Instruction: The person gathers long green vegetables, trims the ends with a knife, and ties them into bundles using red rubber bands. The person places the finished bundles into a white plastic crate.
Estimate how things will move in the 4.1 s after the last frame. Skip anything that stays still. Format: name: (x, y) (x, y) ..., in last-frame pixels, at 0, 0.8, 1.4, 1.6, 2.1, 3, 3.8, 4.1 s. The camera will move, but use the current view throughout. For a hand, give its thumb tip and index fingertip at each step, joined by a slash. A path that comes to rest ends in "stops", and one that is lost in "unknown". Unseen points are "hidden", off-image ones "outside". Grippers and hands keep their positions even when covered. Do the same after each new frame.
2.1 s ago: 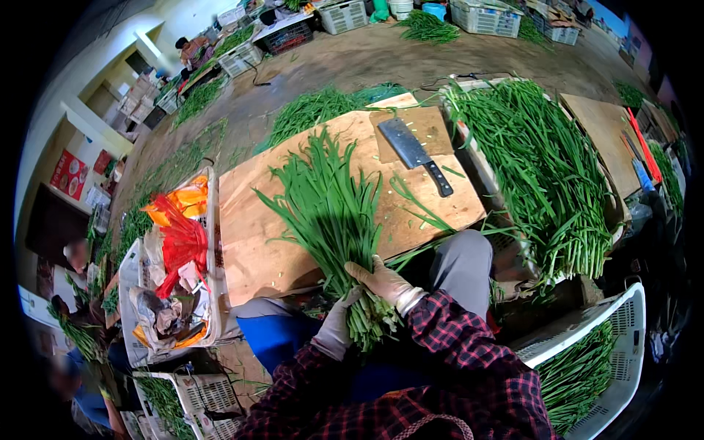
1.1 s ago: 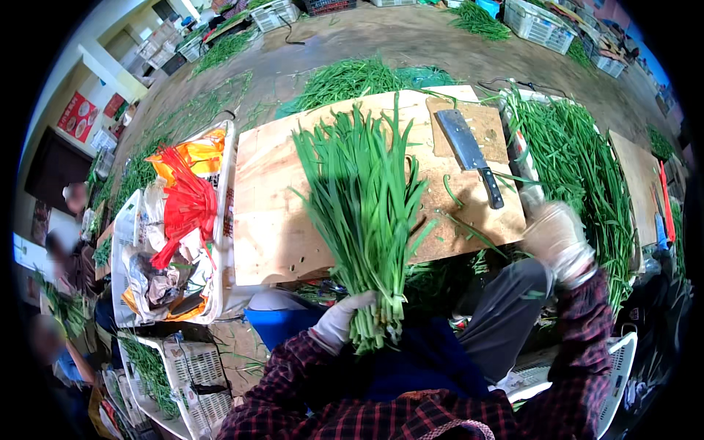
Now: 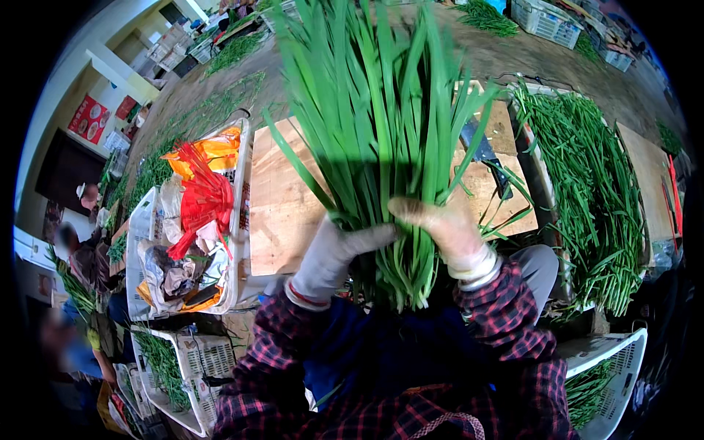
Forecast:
bunch of long green chives: (385, 148) (352, 96) (329, 94) (330, 124) (261, 208) (242, 306) (244, 329) (298, 295)
left hand: (390, 231)/(387, 202) (370, 153)/(375, 125) (371, 124)/(379, 110) (309, 89)/(319, 80) (171, 155)/(180, 160) (122, 319)/(119, 291) (100, 351)/(97, 329) (114, 277)/(120, 255)
right hand: (383, 209)/(386, 177) (372, 124)/(378, 73) (335, 131)/(347, 69) (396, 218)/(390, 155) (414, 278)/(411, 276) (399, 284)/(397, 239) (398, 265)/(397, 259) (418, 221)/(408, 200)

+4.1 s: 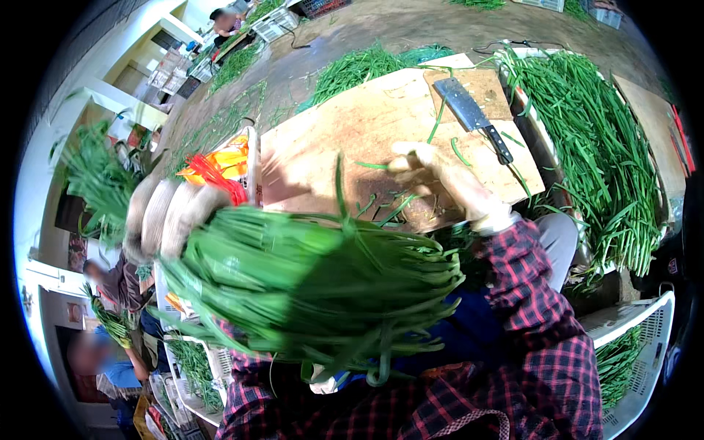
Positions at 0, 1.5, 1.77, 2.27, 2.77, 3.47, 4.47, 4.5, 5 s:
bunch of long green chives: (269, 275) (251, 135) (263, 127) (263, 112) (264, 100) (271, 147) (248, 199) (248, 199) (280, 206)
left hand: (104, 272)/(110, 254) (187, 78)/(199, 68) (190, 83)/(206, 76) (170, 88)/(185, 79) (165, 90)/(176, 79) (170, 103)/(193, 97) (119, 179)/(129, 174) (124, 176)/(135, 171) (142, 157)/(152, 150)
right hand: (401, 192)/(390, 173) (415, 207)/(405, 200) (424, 240)/(430, 223) (420, 238)/(423, 226) (420, 257)/(424, 242) (441, 220)/(443, 200) (421, 183)/(426, 158) (426, 192)/(428, 169) (387, 223)/(375, 194)

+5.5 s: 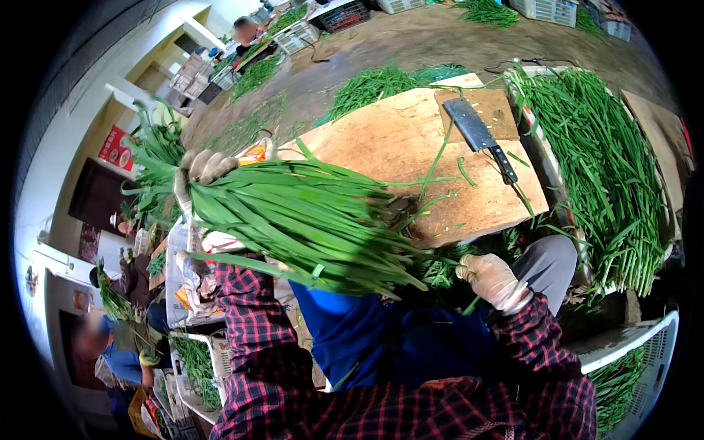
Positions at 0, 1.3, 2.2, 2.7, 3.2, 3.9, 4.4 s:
bunch of long green chives: (280, 214) (282, 156) (298, 144) (317, 306) (345, 317) (383, 314) (399, 322)
left hand: (165, 177)/(170, 183) (222, 130)/(217, 116) (237, 130)/(219, 113) (286, 355)/(266, 332) (280, 255)/(285, 247) (388, 346)/(403, 314) (401, 359)/(413, 329)
right hand: (457, 273)/(458, 272) (474, 298)/(465, 293) (371, 272)/(347, 263) (435, 258)/(401, 252) (426, 261)/(401, 258) (403, 281)/(400, 254) (431, 250)/(428, 241)

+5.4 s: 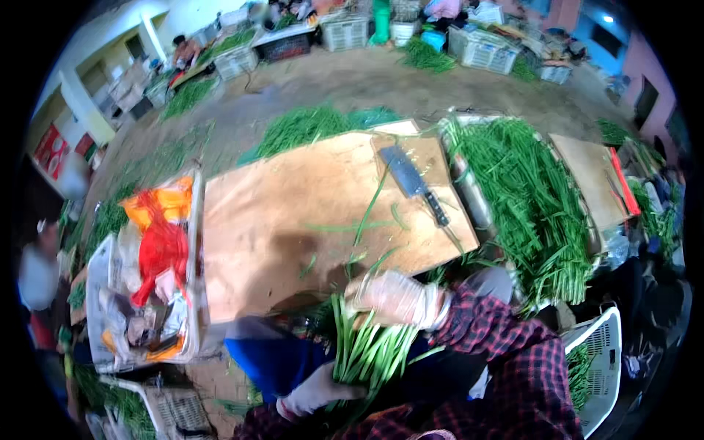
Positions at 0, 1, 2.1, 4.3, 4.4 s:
bunch of long green chives: (363, 357) (364, 360) (328, 346) (351, 363) (351, 363)
left hand: (370, 389)/(377, 363) (361, 393)/(366, 370) (331, 373)/(325, 340) (350, 356)/(363, 335) (351, 356)/(365, 335)
right hand: (364, 316)/(360, 304) (373, 306)/(380, 315) (347, 327)/(328, 311) (175, 253)/(173, 247) (176, 252)/(174, 246)

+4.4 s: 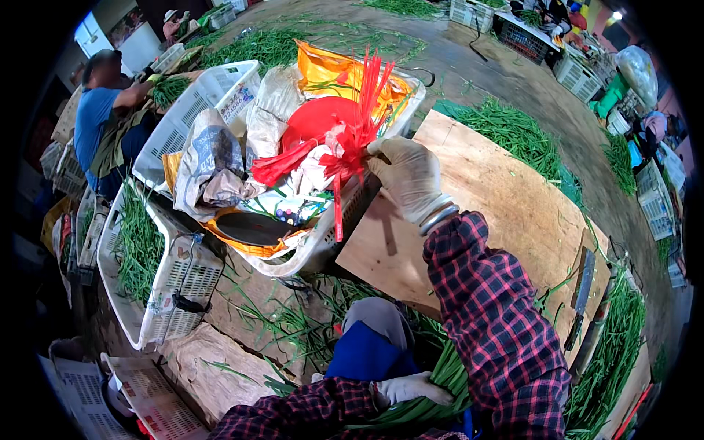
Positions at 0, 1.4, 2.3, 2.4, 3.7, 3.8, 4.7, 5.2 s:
bunch of long green chives: (435, 401) (453, 381) (474, 404) (479, 411) (483, 267) (491, 280) (483, 264) (488, 268)
red tie strip: hidden (501, 189) (436, 295) (434, 313) (532, 274) (525, 279) (507, 330) (507, 330)
left hand: (447, 402)/(462, 386) (446, 400)/(463, 387) (449, 434)/(470, 403) outside/(480, 413) (501, 308)/(515, 273) (498, 319)/(515, 280) (500, 303)/(515, 265) (503, 305)/(520, 261)
right hand: (373, 162)/(374, 153) (515, 240)/(512, 248) (504, 393)/(503, 386) (503, 403)/(504, 394) (529, 313)/(525, 309) (520, 306)/(515, 303) (551, 329)/(552, 324) (550, 277)/(550, 279)

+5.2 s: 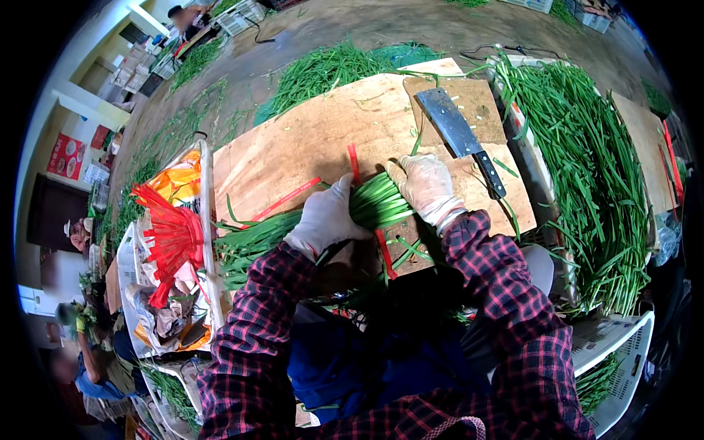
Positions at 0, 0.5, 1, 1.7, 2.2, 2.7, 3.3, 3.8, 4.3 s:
bunch of long green chives: (313, 225) (300, 223) (312, 223) (329, 215) stops
bunch of long green chives: hidden hidden hidden hidden (604, 221) (619, 219) (588, 241) (578, 235) (567, 235)
left hand: (369, 234)/(349, 184) (356, 237)/(342, 190) (309, 250)/(307, 202) (362, 241)/(344, 181) (589, 274)/(580, 267) (592, 259)/(596, 266) (575, 271)/(576, 281) (562, 279)/(561, 275) (544, 274)/(555, 277)
right hand: (388, 167)/(401, 164) (367, 184)/(373, 179) (360, 180)/(371, 181) (556, 263)/(568, 230) (618, 275)/(617, 268) (588, 287)/(608, 270) (602, 302)/(607, 290) (538, 315)/(578, 287) (574, 282)/(577, 270)

